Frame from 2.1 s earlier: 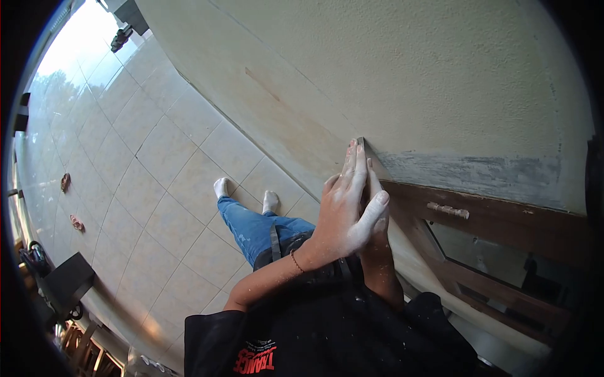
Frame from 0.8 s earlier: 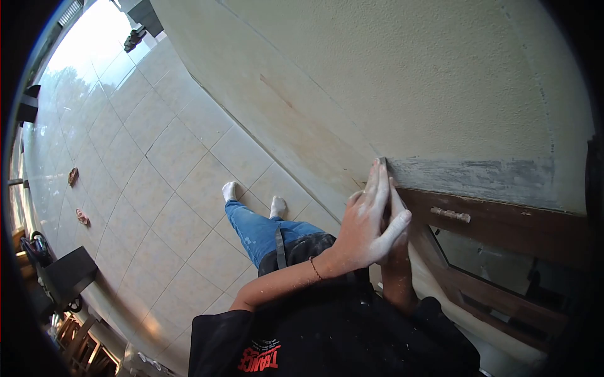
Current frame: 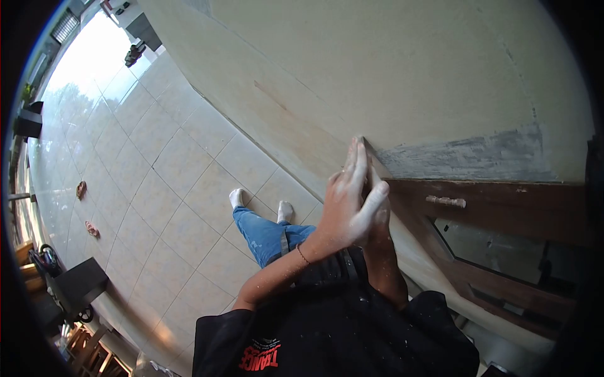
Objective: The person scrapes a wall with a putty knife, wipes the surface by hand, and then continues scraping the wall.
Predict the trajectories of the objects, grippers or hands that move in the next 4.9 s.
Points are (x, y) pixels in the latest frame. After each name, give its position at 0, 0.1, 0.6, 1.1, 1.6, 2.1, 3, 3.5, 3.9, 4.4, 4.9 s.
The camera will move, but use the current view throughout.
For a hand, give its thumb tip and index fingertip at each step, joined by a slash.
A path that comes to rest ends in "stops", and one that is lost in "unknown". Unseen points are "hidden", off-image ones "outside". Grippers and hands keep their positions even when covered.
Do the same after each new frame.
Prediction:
metal putty knife: (361, 141) (357, 137) (375, 154) (360, 141) (372, 219) (372, 201) (363, 151) (366, 152) (368, 151) (352, 135) (358, 142)
left hand: (383, 187)/(358, 143) (379, 185)/(356, 142) (386, 194)/(370, 155) (358, 164)/(352, 152) (379, 177)/(366, 139) (358, 197)/(346, 167) (387, 209)/(363, 158) (387, 213)/(365, 157) (388, 210)/(363, 156) (378, 193)/(348, 142) (381, 194)/(352, 143)

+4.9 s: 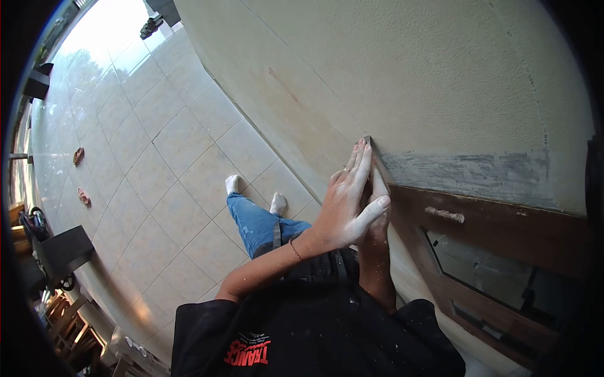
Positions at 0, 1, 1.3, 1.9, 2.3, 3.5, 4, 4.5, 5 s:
metal putty knife: (367, 142) (362, 134) (350, 119) (314, 78) (313, 77) (251, 67) (301, 154) (335, 216) (373, 182)
left hand: (384, 198)/(361, 143) (378, 184)/(354, 133) (368, 171)/(347, 123) (337, 122)/(313, 88) (332, 121)/(308, 83) (247, 36)/(264, 34) (390, 160)/(374, 108) (370, 145)/(352, 101) (374, 208)/(368, 162)
right hand: (368, 168)/(355, 161) (366, 159)/(353, 148) (355, 145)/(343, 134) (326, 117)/(322, 108) (319, 107)/(316, 99) (264, 51)/(256, 59) (313, 181)/(305, 185) (337, 209)/(330, 208) (383, 177)/(369, 165)

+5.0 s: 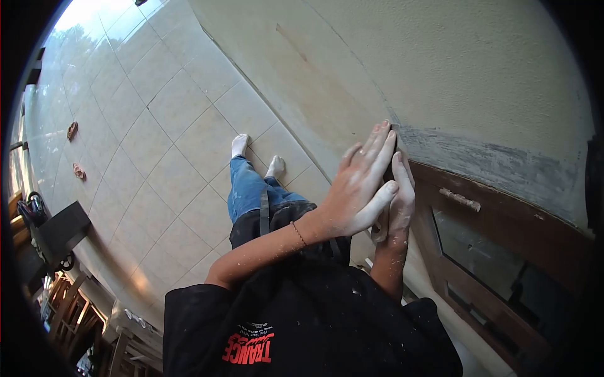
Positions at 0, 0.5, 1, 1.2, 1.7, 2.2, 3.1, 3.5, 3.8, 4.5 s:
metal putty knife: (392, 156) (382, 105) (376, 95) (374, 91) (381, 99) (375, 90) (366, 102) (361, 96) (358, 94) (341, 69)
left hand: (392, 186)/(389, 134) (395, 158)/(373, 105) unknown
right hand: (403, 152)/(387, 136) (389, 130)/(374, 118) unknown

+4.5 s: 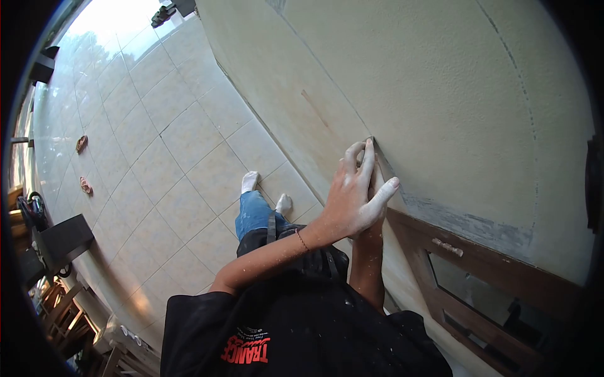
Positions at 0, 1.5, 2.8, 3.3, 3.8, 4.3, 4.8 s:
metal putty knife: (363, 155) (271, 117) (404, 242) (416, 214) (391, 198) (392, 197) (402, 198)
left hand: (393, 180)/(364, 143) (236, 20)/(230, 22) (365, 204)/(376, 177) (407, 210)/(404, 208) (385, 196)/(380, 196) (387, 194)/(381, 197) (396, 196)/(389, 198)

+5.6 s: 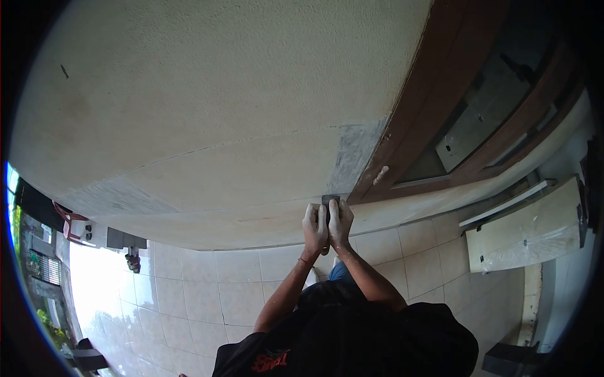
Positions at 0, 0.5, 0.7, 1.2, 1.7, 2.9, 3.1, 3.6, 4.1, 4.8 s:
metal putty knife: (327, 203) (331, 199) (329, 198) (331, 197) (331, 198) (331, 198) (331, 189) (332, 196) (332, 183) (333, 181)
left hand: (323, 205)/(323, 211) (325, 205)/(325, 210) (323, 205)/(324, 210) (325, 203)/(326, 210) (324, 202)/(325, 210) (324, 200)/(323, 210) (324, 193)/(323, 204) (324, 198)/(323, 207) (324, 184)/(324, 195) (325, 182)/(325, 193)
right hand: (333, 200)/(333, 211) (336, 197)/(334, 209) (335, 196)/(335, 209) (337, 194)/(337, 209) (337, 196)/(334, 208) (338, 194)/(334, 206) (339, 187)/(333, 199) (339, 191)/(334, 204) (340, 178)/(335, 194) (341, 177)/(334, 191)

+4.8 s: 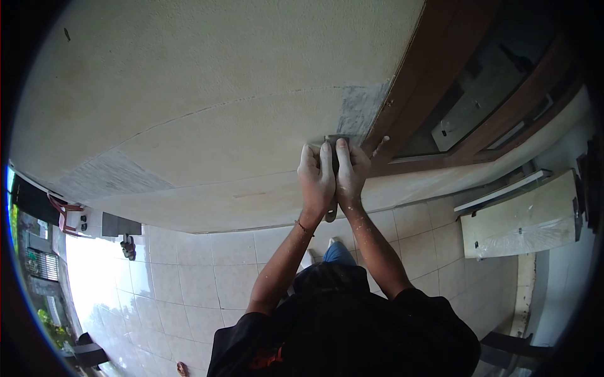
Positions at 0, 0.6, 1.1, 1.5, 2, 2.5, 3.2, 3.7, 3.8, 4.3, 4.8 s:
metal putty knife: (334, 148) (333, 152) (337, 136) (341, 124) (340, 138) (355, 238) (397, 279) (399, 298) (400, 299) (392, 266) (352, 238)
left hand: (326, 149)/(326, 161) (325, 154)/(325, 163) (329, 135)/(325, 148) (331, 125)/(327, 140) (332, 136)/(331, 152) (297, 156)/(286, 156) (365, 188)/(344, 167) (344, 210)/(335, 193) (319, 256)/(307, 250) (288, 306)/(289, 308) (304, 272)/(303, 267)
right hand: (342, 144)/(335, 158) (342, 146)/(333, 159) (346, 128)/(335, 144) (351, 117)/(339, 136) (350, 128)/(343, 149) (353, 230)/(354, 241) (399, 273)/(394, 278) (400, 292)/(396, 295) (400, 293)/(395, 296) (394, 262)/(392, 262) (352, 240)/(350, 241)

